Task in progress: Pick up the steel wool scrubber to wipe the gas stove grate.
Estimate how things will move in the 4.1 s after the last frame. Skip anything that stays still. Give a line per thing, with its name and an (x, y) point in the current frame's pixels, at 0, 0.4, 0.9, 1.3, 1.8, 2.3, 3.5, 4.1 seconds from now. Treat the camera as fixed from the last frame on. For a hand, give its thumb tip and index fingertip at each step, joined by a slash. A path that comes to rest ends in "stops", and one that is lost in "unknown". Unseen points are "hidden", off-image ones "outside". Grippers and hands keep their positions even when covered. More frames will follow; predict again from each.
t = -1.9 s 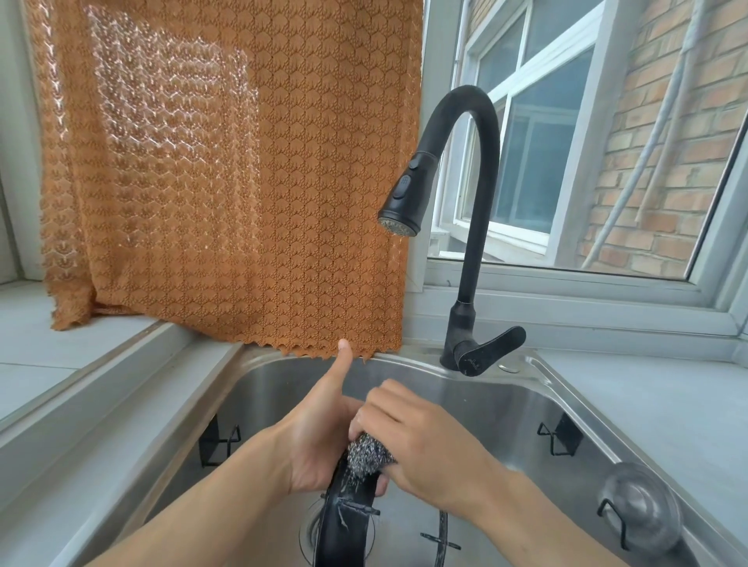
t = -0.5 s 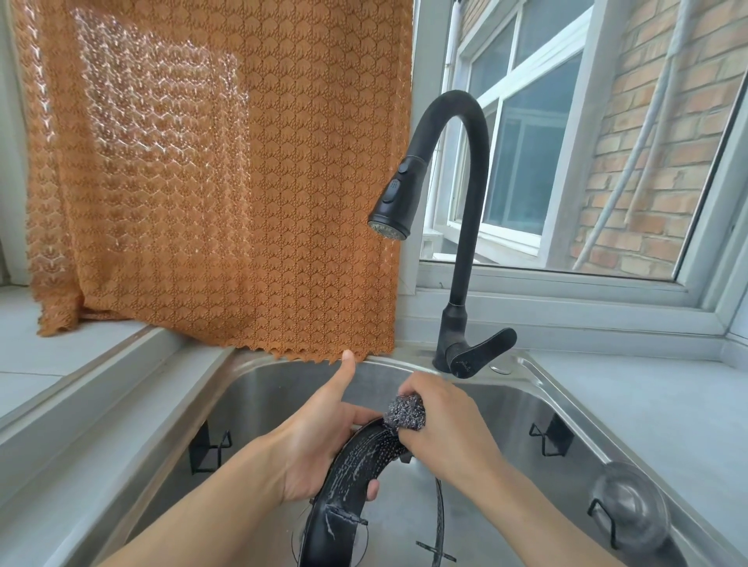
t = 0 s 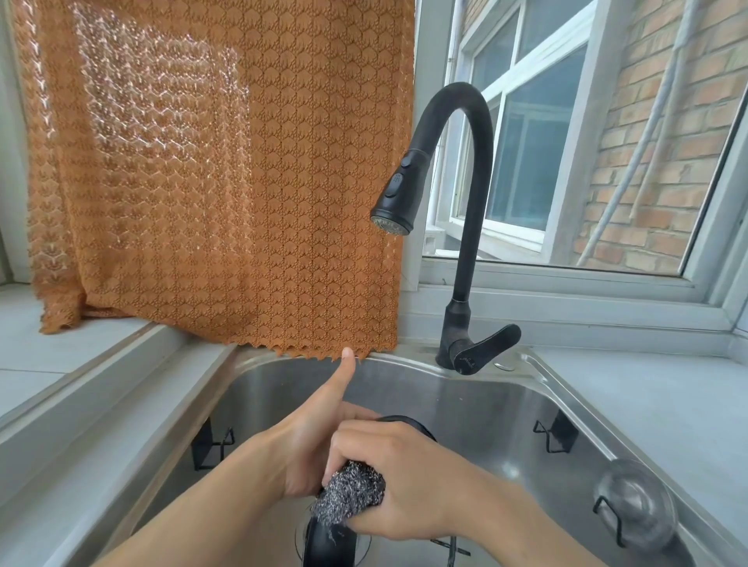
steel wool scrubber: (351, 491) (395, 433) (412, 421) (363, 482) (363, 478) (404, 424) (406, 414) (337, 494)
black round gas stove grate: (356, 524) (362, 500) (362, 497) (338, 516) (338, 516) (359, 498) (358, 503) (340, 534)
right hand: (343, 503)/(333, 477) (386, 445)/(388, 426) (405, 433)/(408, 424) (353, 488)/(336, 477) (366, 474)/(339, 470) (395, 429)/(403, 428) (390, 431)/(391, 414) (334, 505)/(312, 493)

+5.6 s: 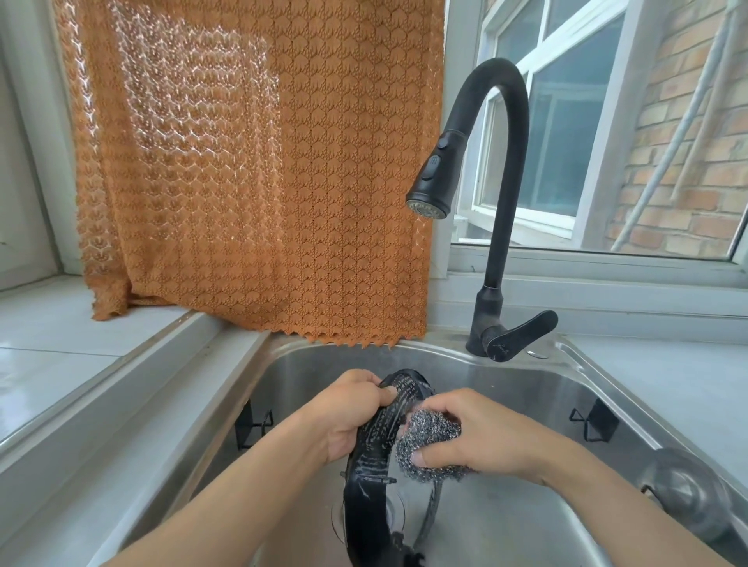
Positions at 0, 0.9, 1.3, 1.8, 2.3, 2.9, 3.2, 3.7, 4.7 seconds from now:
steel wool scrubber: (428, 442) (391, 465) (398, 444) (422, 439) (451, 399) (433, 398) (419, 394) (423, 392) (420, 408)
black round gas stove grate: (381, 474) (376, 457) (371, 473) (372, 466) (380, 459) (377, 459) (382, 466) (383, 462) (376, 455)
left hand: (390, 396)/(390, 394) (382, 388)/(385, 394) (384, 383)/(386, 396) (378, 392)/(368, 389) (381, 439)/(395, 426) (401, 431)/(402, 423) (405, 436)/(419, 435) (400, 436)/(418, 433) (410, 471)/(406, 461)
right hand: (406, 466)/(401, 419) (398, 465)/(372, 458) (390, 458)/(376, 443) (411, 455)/(411, 435) (435, 384)/(441, 385) (415, 393)/(422, 382) (410, 400)/(409, 376) (412, 398)/(412, 379) (416, 423)/(407, 398)

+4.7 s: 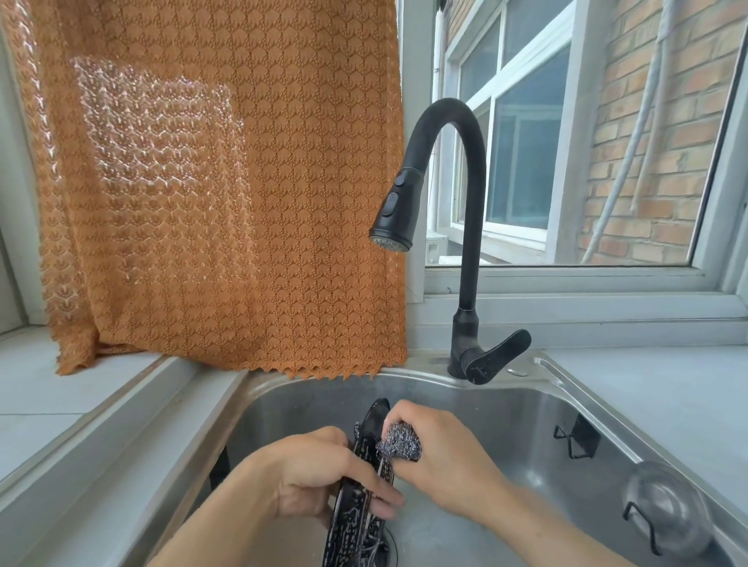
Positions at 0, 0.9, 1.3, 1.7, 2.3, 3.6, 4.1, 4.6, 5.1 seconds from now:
steel wool scrubber: (400, 442) (406, 436) (380, 441) (367, 443) (423, 434) (398, 420) (383, 436) (439, 434) (413, 441)
black round gas stove grate: (358, 497) (341, 498) (338, 501) (328, 505) (334, 496) (339, 495) (335, 504) (341, 497) (337, 494)
left hand: (391, 512)/(389, 500) (364, 500)/(386, 461) (361, 486)/(383, 456) (345, 489)/(374, 468) (340, 491)/(372, 469) (354, 488)/(382, 459) (357, 489)/(381, 464) (352, 497)/(378, 478) (352, 493)/(380, 471)
right hand: (397, 458)/(386, 433) (392, 436)/(409, 405) (368, 452)/(368, 431) (363, 456)/(352, 445) (417, 422)/(421, 412) (388, 430)/(383, 389) (381, 446)/(373, 426) (431, 434)/(437, 432) (403, 445)/(409, 442)

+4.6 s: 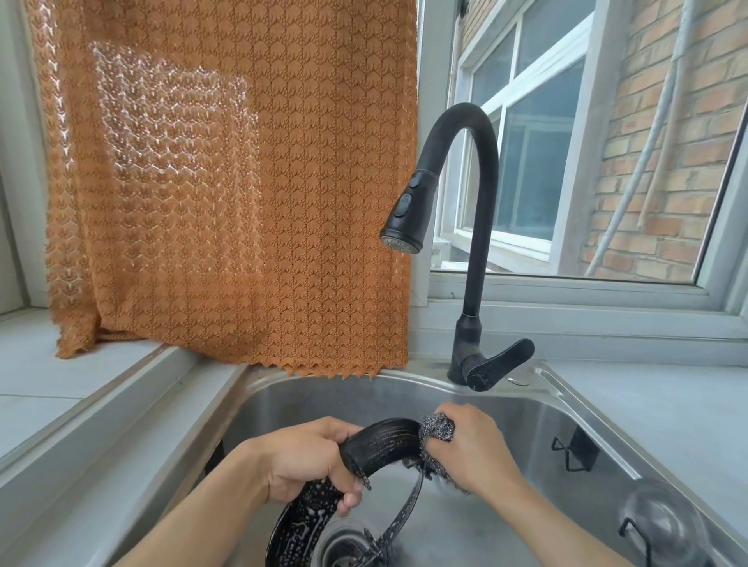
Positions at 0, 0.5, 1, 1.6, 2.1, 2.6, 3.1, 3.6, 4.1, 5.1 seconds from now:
steel wool scrubber: (437, 438) (412, 445) (401, 434) (445, 453) (432, 441) (390, 445) (392, 451) (412, 458) (425, 443) (408, 433)
black round gas stove grate: (337, 497) (332, 493) (331, 494) (349, 496) (342, 495) (339, 495) (340, 497) (349, 487) (382, 477) (382, 478)
left hand: (348, 497)/(375, 479) (348, 493)/(377, 473) (343, 492)/(367, 470) (352, 503)/(384, 487) (351, 496)/(378, 478) (358, 485)/(388, 468) (358, 486)/(386, 467) (363, 479)/(402, 449) (393, 483)/(409, 436) (389, 485)/(412, 429)
right hand: (429, 438)/(436, 436) (401, 448)/(408, 445) (390, 437)/(393, 428) (429, 451)/(443, 430) (418, 438)/(422, 426) (377, 448)/(373, 441) (379, 451)/(378, 446) (390, 439)/(393, 452) (396, 428)/(405, 431) (397, 432)/(393, 420)

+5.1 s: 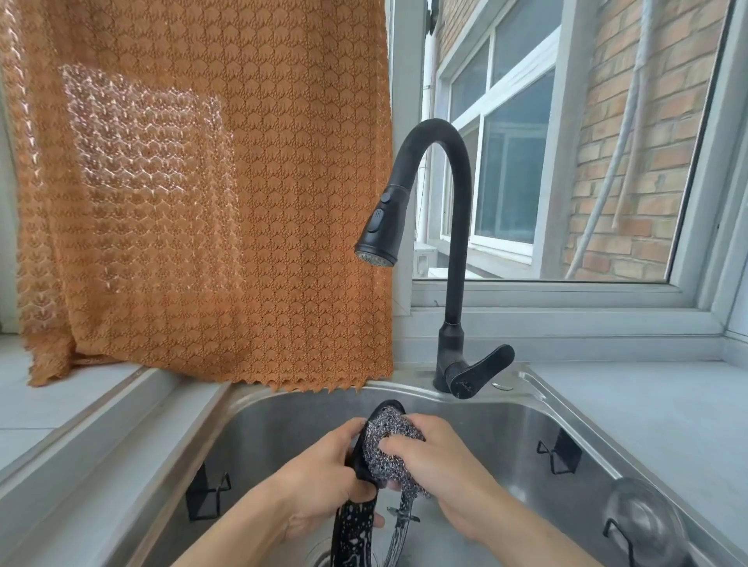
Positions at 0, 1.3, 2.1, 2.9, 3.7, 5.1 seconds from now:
steel wool scrubber: (392, 445) (448, 449) (431, 443) (413, 431) (406, 441) (442, 413)
black round gas stove grate: (367, 493) (400, 502) (394, 496) (389, 507) (384, 506) (368, 499)
left hand: (374, 500)/(396, 441) (390, 544)/(416, 470) (401, 548)/(420, 443) (405, 503)/(413, 450) (395, 490)/(398, 451) (357, 491)/(376, 452)
right hand: (381, 445)/(377, 433) (432, 425)/(434, 433) (412, 427)/(420, 435) (408, 429)/(420, 406) (407, 445)/(408, 417) (425, 414)/(439, 395)

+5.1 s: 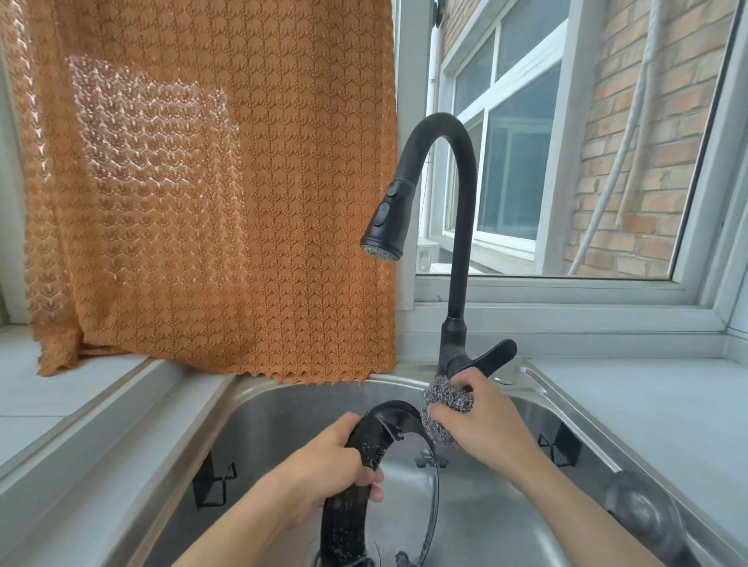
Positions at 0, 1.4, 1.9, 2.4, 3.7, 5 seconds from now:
steel wool scrubber: (445, 406) (450, 430) (457, 447) (460, 444) (400, 425) (454, 462)
left hand: (361, 480)/(379, 443) (378, 463)/(362, 443) (378, 459)/(362, 443) (378, 459)/(360, 441) (367, 486)/(360, 447) (364, 484)/(357, 410)
right hand: (428, 407)/(442, 388) (438, 425)/(460, 408) (457, 437)/(454, 416) (441, 451)/(453, 446) (379, 426)/(392, 407) (445, 468)/(464, 457)

